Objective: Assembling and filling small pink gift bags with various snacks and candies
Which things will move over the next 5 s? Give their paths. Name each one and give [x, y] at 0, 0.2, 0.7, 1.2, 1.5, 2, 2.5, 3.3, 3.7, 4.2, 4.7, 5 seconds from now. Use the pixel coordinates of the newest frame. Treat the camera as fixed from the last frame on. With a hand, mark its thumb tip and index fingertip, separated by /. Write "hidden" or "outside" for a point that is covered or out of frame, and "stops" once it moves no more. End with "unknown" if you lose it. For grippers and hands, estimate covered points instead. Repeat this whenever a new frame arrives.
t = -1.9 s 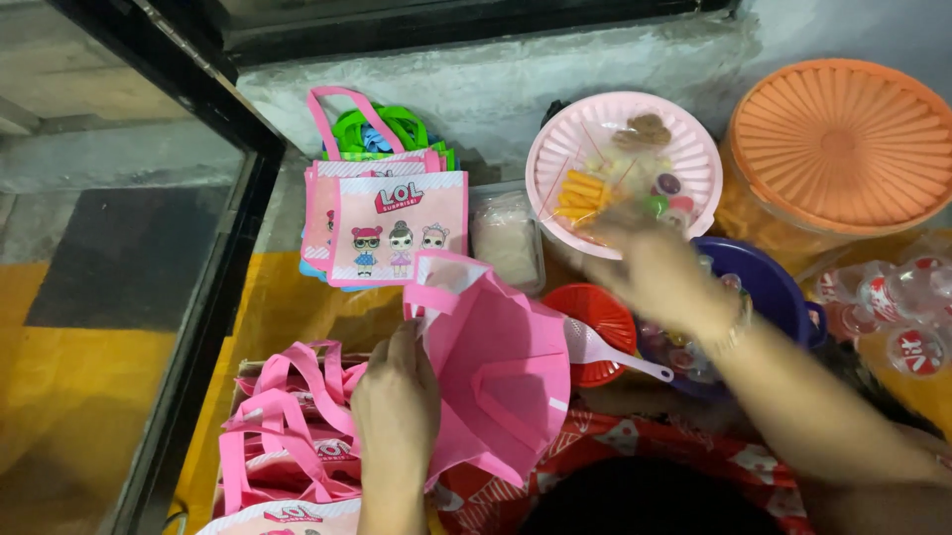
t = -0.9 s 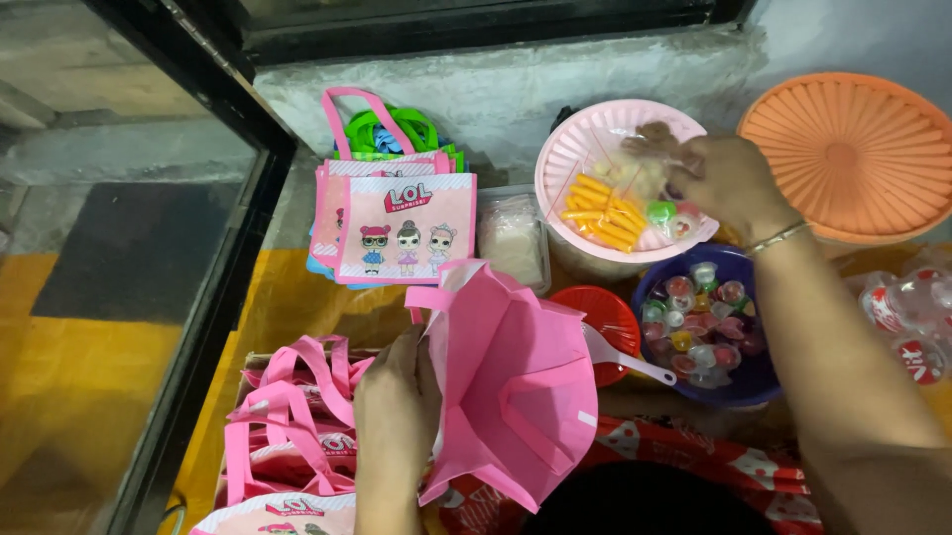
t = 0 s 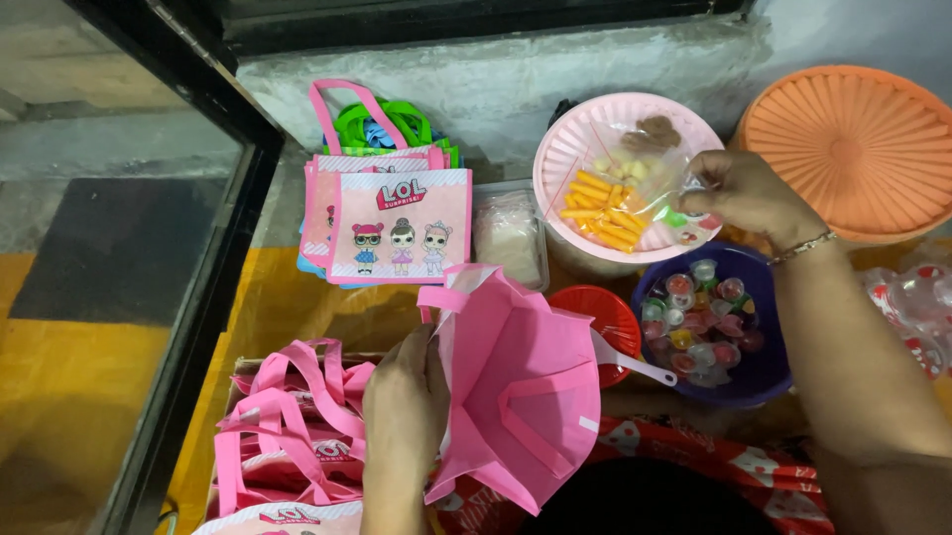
pink LOL gift bag: [510, 386] [513, 387] [502, 378] [508, 392] [498, 400] [495, 460] [497, 465] [484, 455] [458, 460] [471, 459] [484, 448] [480, 445]
clear packet of jelly cups: [684, 213] [681, 202] [509, 372] [513, 360] [487, 366] [495, 436] [498, 412] [483, 410] [463, 440] [460, 423] stops
clear packet of brown cookies: [650, 135] [650, 135] [650, 135] [650, 135] [650, 135] [650, 135] [650, 135] [650, 135] [650, 135] [650, 135] [648, 136] [672, 145]
left hand: [430, 347]/[435, 330] [435, 343]/[440, 332] [443, 329]/[446, 320] [441, 341]/[449, 328] [426, 351]/[437, 339] [425, 404]/[446, 391] [408, 413]/[422, 390] [410, 422]/[426, 392] [384, 439]/[401, 406] [372, 437]/[386, 398] [385, 439]/[398, 405] [387, 435]/[399, 405]
right hand: [674, 206]/[687, 199] [683, 202]/[688, 191] [517, 372]/[507, 359] [523, 362]/[523, 355] [502, 369]/[507, 366] [513, 436]/[519, 431] [555, 426]/[525, 420] [511, 427]/[487, 422] [483, 470]/[470, 469] [515, 454]/[499, 422] [623, 140]/[679, 137] [652, 154]/[656, 139]

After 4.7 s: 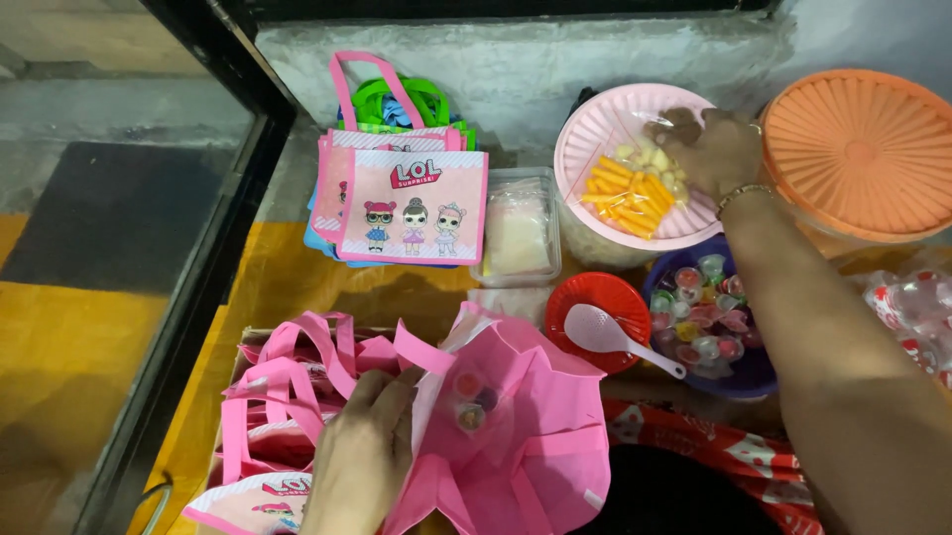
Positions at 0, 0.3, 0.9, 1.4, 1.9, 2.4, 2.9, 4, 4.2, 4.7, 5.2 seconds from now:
pink LOL gift bag: [503, 421] [498, 418] [497, 421] [485, 419] [485, 413] [486, 407] [498, 408] [494, 404] stops
clear packet of brown cookies: [672, 126] [698, 134] [710, 152] [537, 357] [516, 350] [499, 343] [483, 338] stops
clear packet of pale puffs: [654, 162] [654, 162] [654, 162] [654, 162] [654, 162] [654, 162] [654, 162] [586, 319] [466, 398] [431, 354] [440, 369]
left hand: [404, 407]/[417, 375] [406, 404]/[418, 375] [408, 406]/[422, 373] [396, 389]/[418, 351] [410, 380]/[428, 345] [414, 382]/[429, 346] [400, 386]/[415, 350] [408, 383]/[424, 352] [410, 374]/[414, 374] [429, 384]/[411, 367] [426, 380]/[408, 380]
right hand: [649, 128]/[701, 129] [677, 142]/[683, 128] [728, 147]/[694, 133] [551, 362]/[493, 304] [463, 400]/[468, 412] [485, 335]/[487, 340] [568, 229]/[563, 225] [600, 315]/[583, 297] [492, 383]/[466, 371] [443, 355]/[441, 350] [483, 404]/[479, 389]

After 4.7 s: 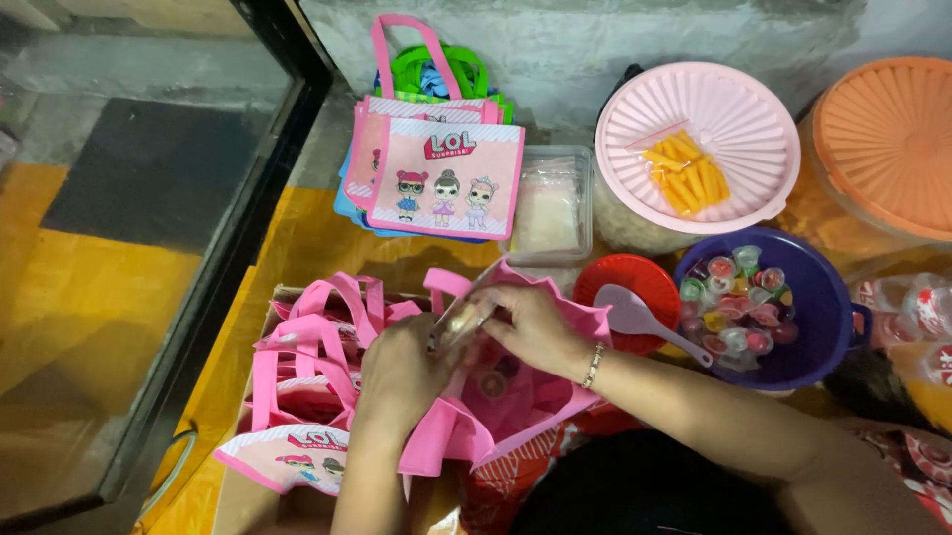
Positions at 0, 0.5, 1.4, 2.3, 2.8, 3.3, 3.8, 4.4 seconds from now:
pink LOL gift bag: [513, 372] [517, 371] [522, 378] [533, 373] [517, 373] [507, 392] [515, 379] [522, 379]
clear packet of pale puffs: [463, 321] [470, 337] [474, 344] [472, 347] [469, 340] [470, 340] [487, 322] [494, 338]
clear packet of orange sticks: [684, 171] [684, 171] [684, 171] [694, 155] [517, 337] [463, 418] [470, 384] [509, 390]
left hand: [461, 349]/[442, 332] [456, 346]/[438, 345] [449, 358]/[427, 352] [449, 367]/[427, 359] [457, 370]/[438, 355] [440, 356]/[430, 350] [469, 368]/[443, 361] [445, 381]/[429, 355]
right hand: [475, 322]/[474, 317] [507, 376]/[504, 362] [550, 382]/[514, 351] [681, 152]/[716, 104] [519, 366]/[516, 314] [480, 431]/[464, 399] [486, 397]/[475, 368] [660, 365]/[656, 333]

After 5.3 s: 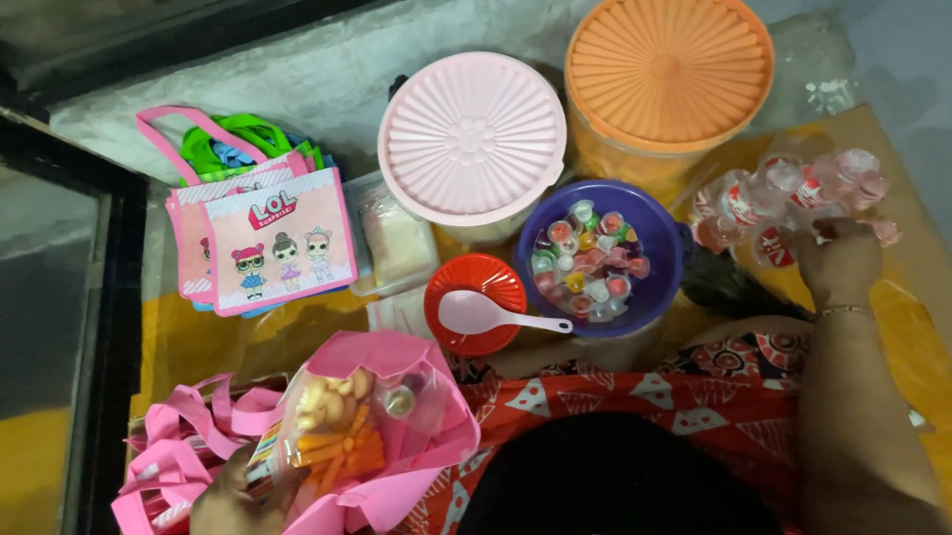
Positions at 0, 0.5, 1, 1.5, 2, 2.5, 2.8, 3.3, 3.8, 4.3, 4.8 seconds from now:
pink LOL gift bag: [372, 431] [374, 442] [393, 439] [389, 468] [392, 473] [396, 458] [392, 474] [401, 472] [406, 466] [401, 477] [407, 507]
small clear water bottle: [860, 233] [813, 213] [648, 348] outside [363, 512] [353, 512] [364, 522] stops
left hand: [304, 467]/[273, 441] [305, 476]/[275, 453] [305, 496]/[285, 462] [313, 494]/[296, 484] [314, 500]/[302, 480] [333, 491]/[316, 474] [329, 494]/[311, 483] outside/[301, 521] [302, 524]/[310, 514] outside/[309, 524] outside/[304, 524]
right hand: [795, 233]/[813, 227] [742, 191]/[772, 178] unknown

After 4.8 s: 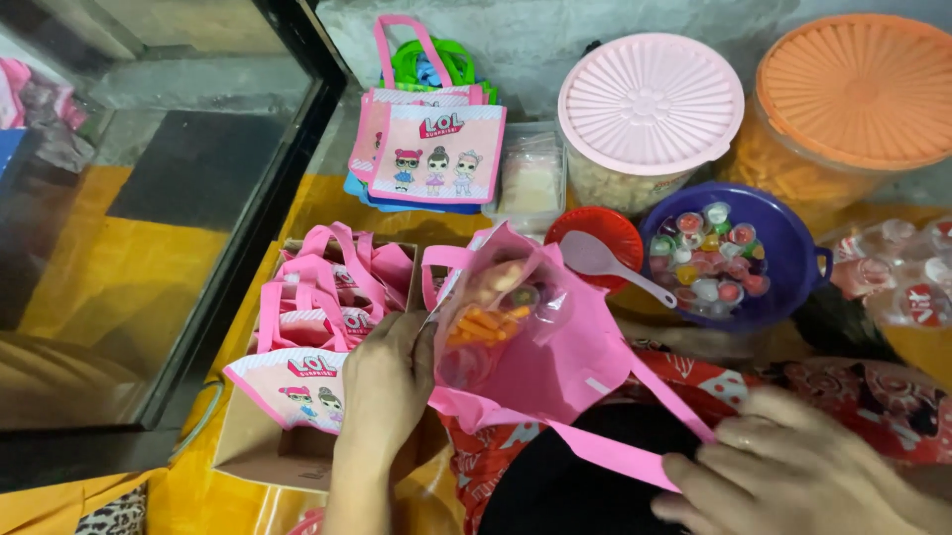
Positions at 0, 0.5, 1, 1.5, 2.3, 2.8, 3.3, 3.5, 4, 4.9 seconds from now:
pink LOL gift bag: [525, 330] [528, 327] [528, 327] [531, 324] [519, 325] [517, 333] [505, 342] [504, 341] [506, 344] [513, 350]
left hand: [425, 331]/[428, 325] [432, 333]/[431, 329] [436, 331]/[435, 332] [438, 329]/[437, 328] [439, 331]/[441, 336] [498, 345]/[489, 352] [499, 363]/[488, 372] [500, 365]/[487, 378] [503, 368]/[497, 378] [504, 366]/[495, 378]
right hand: [651, 494]/[685, 468] [579, 418]/[580, 407] [536, 376]/[538, 376] [577, 427]/[576, 428] [592, 337]/[587, 339] [525, 351]/[527, 343] [527, 346]/[532, 347] [525, 345]/[533, 349] [524, 347]/[529, 346] [529, 356]/[522, 322]

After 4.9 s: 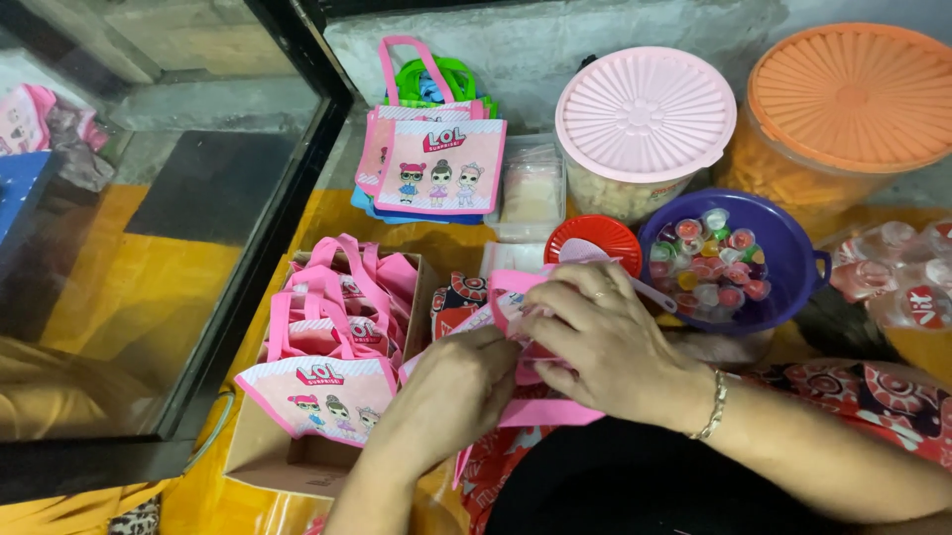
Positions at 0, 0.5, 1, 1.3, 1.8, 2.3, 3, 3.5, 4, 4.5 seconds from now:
pink LOL gift bag: [518, 349] [637, 291] [798, 191] [763, 219] [706, 192] [693, 182] [733, 166] [707, 178] [735, 152] [765, 164]
left hand: [509, 365]/[500, 377] [618, 265]/[585, 240] [684, 149]/[639, 152] [697, 146]/[650, 153] [626, 111]/[590, 117] [634, 115]/[598, 122] [687, 102]/[645, 102] [686, 106]/[657, 111] [699, 116]/[677, 119] [700, 149]/[678, 155]
right hand: [533, 355]/[526, 322] [610, 243]/[632, 254] unknown

